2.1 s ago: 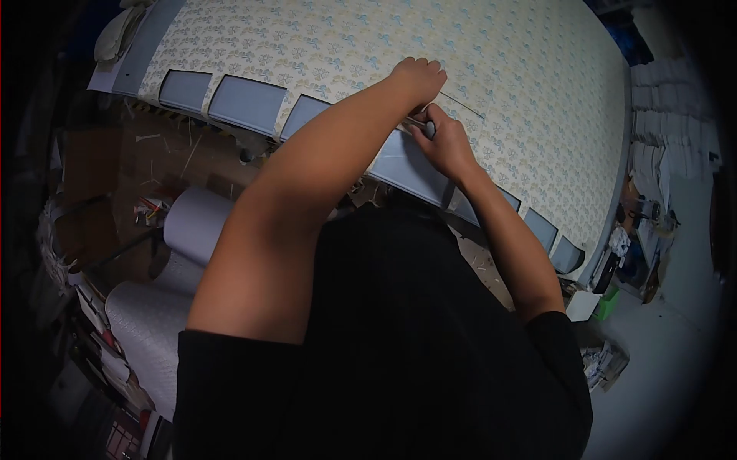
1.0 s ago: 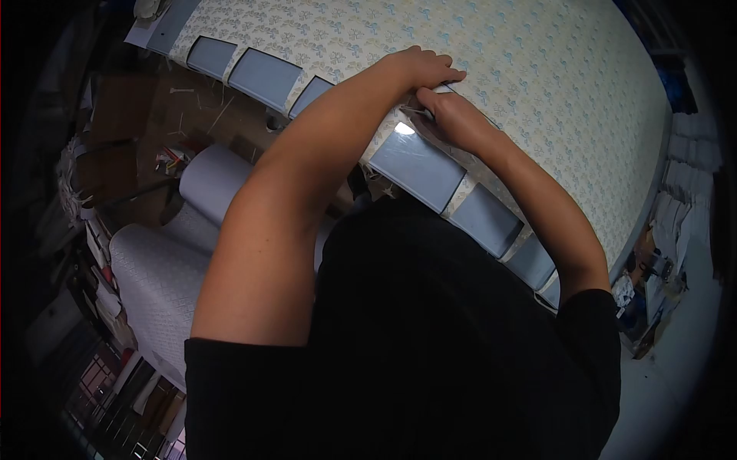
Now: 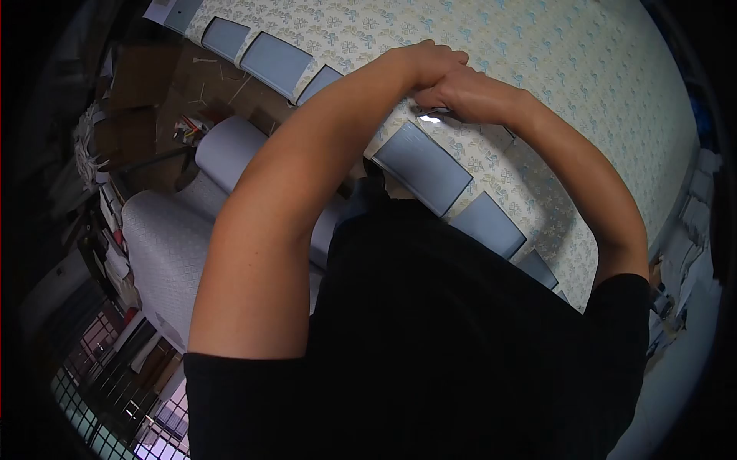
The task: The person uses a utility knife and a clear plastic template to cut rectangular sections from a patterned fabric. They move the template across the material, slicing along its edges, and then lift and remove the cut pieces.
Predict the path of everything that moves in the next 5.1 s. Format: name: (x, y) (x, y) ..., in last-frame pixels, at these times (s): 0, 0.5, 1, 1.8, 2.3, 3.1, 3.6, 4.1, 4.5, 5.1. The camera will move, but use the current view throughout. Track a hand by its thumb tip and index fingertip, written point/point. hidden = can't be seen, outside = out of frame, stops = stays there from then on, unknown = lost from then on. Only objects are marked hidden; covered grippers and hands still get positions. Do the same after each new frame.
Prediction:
grey utility knife: (433, 112) (439, 116) (430, 131) (419, 118) (416, 117) (433, 102) (458, 71) (486, 52) (450, 100) (456, 143)
clear plastic template: (474, 112) (474, 112) (474, 112) (474, 112) (474, 112) (474, 112) (474, 112) (474, 112) (474, 112) (389, 6)
left hand: (450, 84)/(464, 79) (447, 88)/(480, 80) (443, 105)/(486, 93) (439, 109)/(490, 97) (441, 105)/(485, 93) (439, 96)/(478, 85) (453, 93)/(487, 82) (457, 85)/(484, 74) (465, 67)/(491, 55) outside
right hand: (435, 108)/(435, 111) (436, 123)/(435, 117) (418, 131)/(426, 125) (416, 119)/(428, 118) (412, 114)/(424, 121) (425, 96)/(438, 104) (452, 66)/(464, 74) (475, 48)/(488, 55) (441, 88)/(454, 93) (448, 138)/(463, 135)

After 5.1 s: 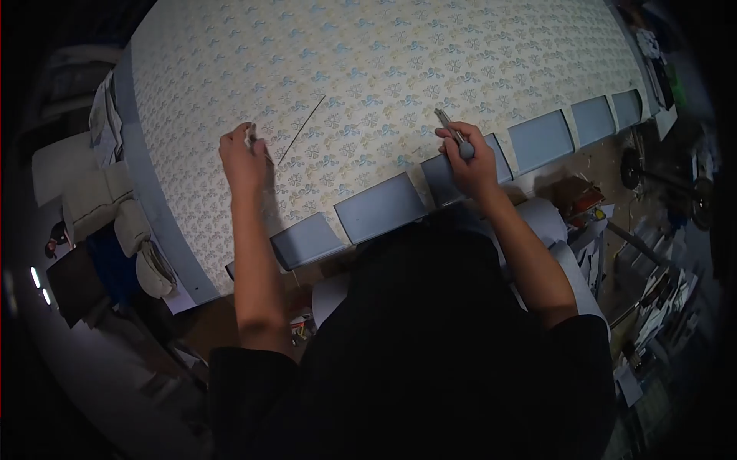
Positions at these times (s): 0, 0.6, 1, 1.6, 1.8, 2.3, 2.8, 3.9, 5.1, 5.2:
grey utility knife: (455, 135) (436, 145) (406, 150) stops
clear plastic template: (301, 131) (337, 140) stops
left hand: (260, 141)/(246, 124) (349, 197)/(343, 167) (356, 197)/(330, 174) stops
right hand: (448, 140)/(450, 125) (422, 162)/(421, 147) (388, 183)/(389, 153) (386, 180)/(394, 163) (386, 179)/(395, 163) (386, 178)/(394, 161) (386, 178)/(395, 163) (385, 177)/(392, 162) (388, 175)/(392, 159) (387, 177)/(383, 144)

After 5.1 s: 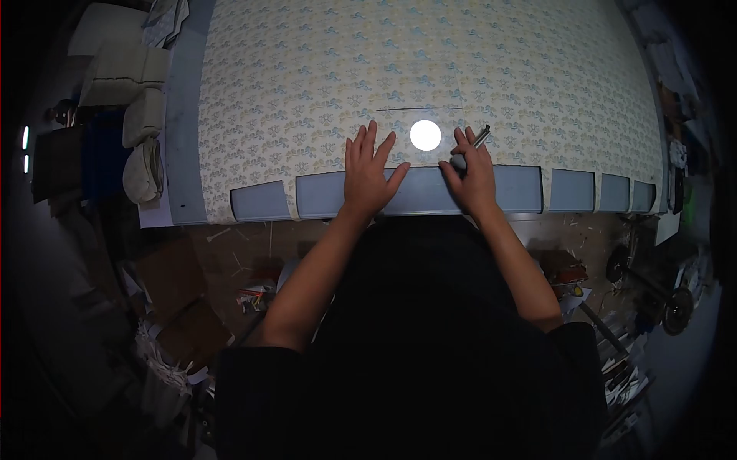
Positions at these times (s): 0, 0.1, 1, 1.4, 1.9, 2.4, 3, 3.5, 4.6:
grey utility knife: (473, 145) (473, 146) (472, 145) (474, 145) (500, 163) (479, 166) (472, 164) (470, 167) (478, 154)
right hand: (445, 163)/(456, 150) (443, 165)/(456, 134) (445, 164)/(458, 153) (445, 163)/(457, 152) (484, 160)/(496, 156) (476, 171)/(484, 166) (470, 168)/(478, 162) (464, 166)/(471, 163) (480, 155)/(483, 150)

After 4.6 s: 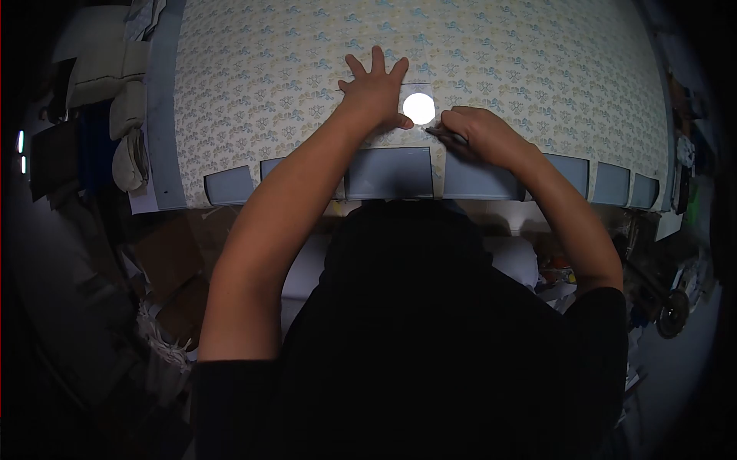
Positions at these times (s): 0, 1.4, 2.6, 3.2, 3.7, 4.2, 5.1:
grey utility knife: (446, 135) (441, 142) (430, 36) (406, 21) (343, 28) (442, 40) (434, 130)
left hand: (406, 126)/(405, 63) (412, 115)/(407, 43) (409, 116)/(402, 46) (409, 113)/(401, 47) (408, 115)/(402, 52) (407, 116)/(383, 75) (393, 135)/(382, 67)
right hand: (448, 136)/(451, 130) (434, 139)/(448, 140) (422, 38)/(436, 33) (406, 28)/(410, 17) (342, 38)/(344, 27) (437, 46)/(438, 38) (445, 131)/(440, 130)

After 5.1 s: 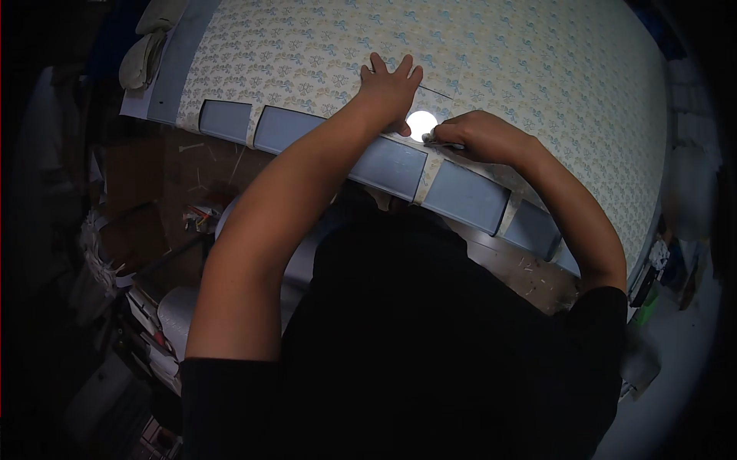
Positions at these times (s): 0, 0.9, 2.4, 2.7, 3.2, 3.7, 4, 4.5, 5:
grey utility knife: (441, 140) (393, 129) (364, 105) (360, 106) (363, 104) (370, 101) (363, 101) (361, 102) (369, 110)
left hand: (400, 131)/(417, 68) (391, 113)/(417, 65) (366, 90)/(391, 65) (369, 76)/(393, 62) (368, 79)/(392, 62) (366, 99)/(394, 63) (353, 105)/(391, 65) (349, 110)/(393, 65) (375, 80)/(395, 59)
right hand: (451, 144)/(447, 142) (405, 140)/(404, 136) (368, 114)/(362, 106) (367, 106)/(361, 105) (360, 111)/(362, 104) (371, 108)/(359, 105) (367, 105)/(364, 104) (360, 108)/(361, 104) (369, 119)/(366, 111)

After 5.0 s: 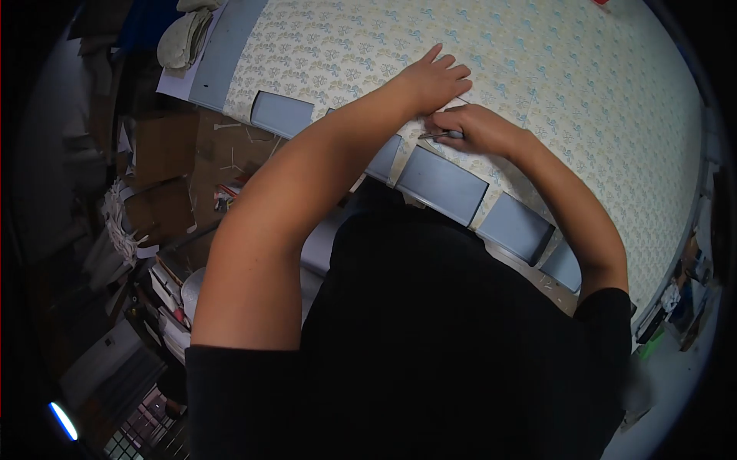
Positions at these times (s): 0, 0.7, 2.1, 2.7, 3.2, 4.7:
grey utility knife: (442, 135) (428, 145) (430, 117) (449, 82) (461, 60) (495, 147)
clear plastic template: (480, 110) (480, 110) (480, 110) (480, 110) (480, 110) (399, 74)
left hand: (446, 100)/(468, 82) (435, 117)/(479, 97) (444, 104)/(471, 104) (457, 91)/(481, 83) (460, 73)/(482, 63) (364, 94)/(363, 58)
right hand: (441, 144)/(439, 135) (421, 145)/(432, 142) (425, 113)/(436, 119) (444, 79)/(456, 83) (454, 56)/(465, 61) (486, 145)/(498, 140)

